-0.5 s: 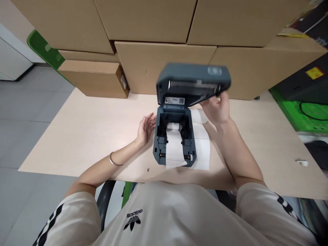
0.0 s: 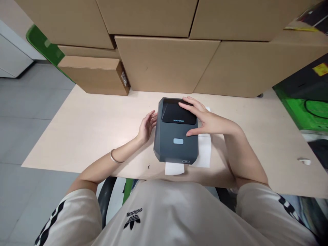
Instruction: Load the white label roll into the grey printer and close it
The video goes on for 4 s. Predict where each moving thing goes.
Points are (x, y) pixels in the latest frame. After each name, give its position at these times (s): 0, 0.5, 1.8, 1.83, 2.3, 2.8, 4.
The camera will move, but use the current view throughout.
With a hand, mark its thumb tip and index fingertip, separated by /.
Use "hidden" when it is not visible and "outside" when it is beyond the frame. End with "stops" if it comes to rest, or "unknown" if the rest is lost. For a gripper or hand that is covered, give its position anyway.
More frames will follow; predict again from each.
grey printer lid: (177, 130) (188, 106) (188, 63) stops
small narrow white label roll: (174, 125) (174, 125) (176, 120) (176, 121) (221, 112) hidden (213, 113)
large wide white label roll: (206, 111) (206, 111) (206, 111) (206, 111) (206, 111) (206, 111) (178, 120)
right hand: (185, 135)/(176, 104) (201, 111)/(196, 94) (177, 123)/(170, 126) (177, 123)/(169, 126) (214, 119)/(212, 111) unknown

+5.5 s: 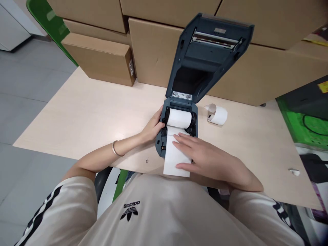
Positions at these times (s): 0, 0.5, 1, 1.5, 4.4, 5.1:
grey printer lid: (204, 57) (204, 57) (204, 57) (204, 57) (195, 99) (204, 58)
left hand: (163, 125)/(168, 104) (165, 123)/(166, 105) (166, 121)/(166, 105) (165, 122)/(165, 105) (164, 119)/(165, 104) (163, 122)/(165, 105)
right hand: (175, 164)/(168, 143) (181, 177)/(171, 152) (208, 103)/(207, 99) (175, 158)/(163, 141) (206, 107)/(205, 94) (182, 118)/(183, 105)

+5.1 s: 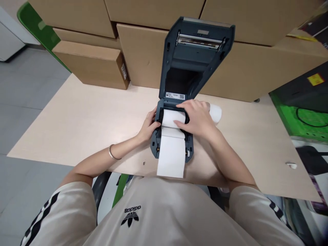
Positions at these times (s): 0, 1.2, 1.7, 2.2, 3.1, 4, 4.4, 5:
small narrow white label roll: (215, 113) hidden hidden hidden (172, 113) (171, 123) stops
large wide white label roll: (174, 119) (212, 111) (201, 113) (202, 115) stops
right hand: (176, 118)/(177, 106) (205, 121)/(206, 105) (195, 122)/(192, 109) unknown

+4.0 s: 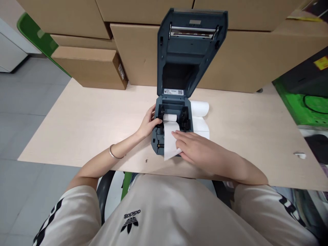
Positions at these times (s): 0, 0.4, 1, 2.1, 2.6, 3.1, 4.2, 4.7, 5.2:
grey printer lid: (187, 52) (187, 52) (187, 52) (190, 75) (175, 123) (190, 92) (187, 51) stops
small narrow white label roll: (170, 119) (170, 119) (172, 120) (172, 120) (172, 120) (172, 120) (179, 118) (220, 106) (215, 112)
left hand: (160, 122)/(160, 104) (161, 121)/(160, 104) (163, 118)/(160, 104) (145, 108)/(156, 103) (152, 108)/(161, 102) unknown
right hand: (179, 148)/(176, 147) (178, 152)/(169, 141) (176, 160)/(169, 144) (232, 71)/(194, 70) (191, 135)/(176, 108) (193, 100)/(200, 81) (175, 120)/(172, 118) (211, 115)/(213, 105) (216, 113)/(214, 111)

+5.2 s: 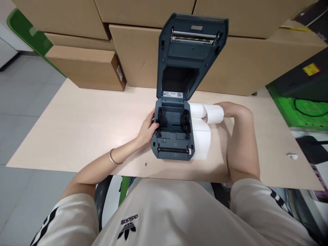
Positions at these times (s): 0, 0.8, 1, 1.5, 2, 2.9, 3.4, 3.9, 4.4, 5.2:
grey printer lid: (188, 55) (188, 55) (188, 55) (188, 55) (188, 55) (188, 55) (190, 91) (176, 126) stops
large wide white label roll: (197, 111) (203, 116) (213, 118) (176, 114) (173, 117) stops
left hand: (159, 123)/(160, 107) (158, 124)/(160, 108) (158, 124)/(159, 107) (158, 124)/(159, 107) (158, 124)/(159, 107) (153, 114)/(161, 107) (144, 109)/(155, 106) (149, 113)/(157, 104) (154, 117)/(157, 108) unknown
right hand: (215, 115)/(212, 114) (205, 124)/(196, 113) (209, 129)/(199, 108) (176, 123)/(170, 104) (171, 154)/(164, 133) (204, 87)/(203, 76) (230, 74)/(194, 83) (183, 138)/(173, 100) (192, 132)/(186, 93) (193, 132)/(185, 88)

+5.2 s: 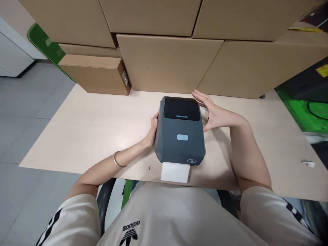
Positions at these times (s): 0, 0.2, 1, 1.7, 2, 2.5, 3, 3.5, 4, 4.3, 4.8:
grey printer lid: (181, 130) (193, 99) (191, 62) stops
small narrow white label roll: (217, 117) (217, 117) (217, 117) (218, 117) (218, 117) (219, 117) (222, 112) (173, 119) (178, 128) stops
large wide white label roll: (177, 121) (177, 121) (175, 121) (220, 114) (206, 114) (205, 116) stops
right hand: (198, 136)/(189, 92) (203, 108)/(194, 89) (175, 129)/(173, 112) (215, 127)/(213, 105) (206, 124)/(202, 108) (210, 117)/(212, 98) (216, 119)/(216, 114) (177, 127)/(173, 119) (177, 141)/(177, 142) (181, 162)/(171, 157) (185, 175)/(172, 165)

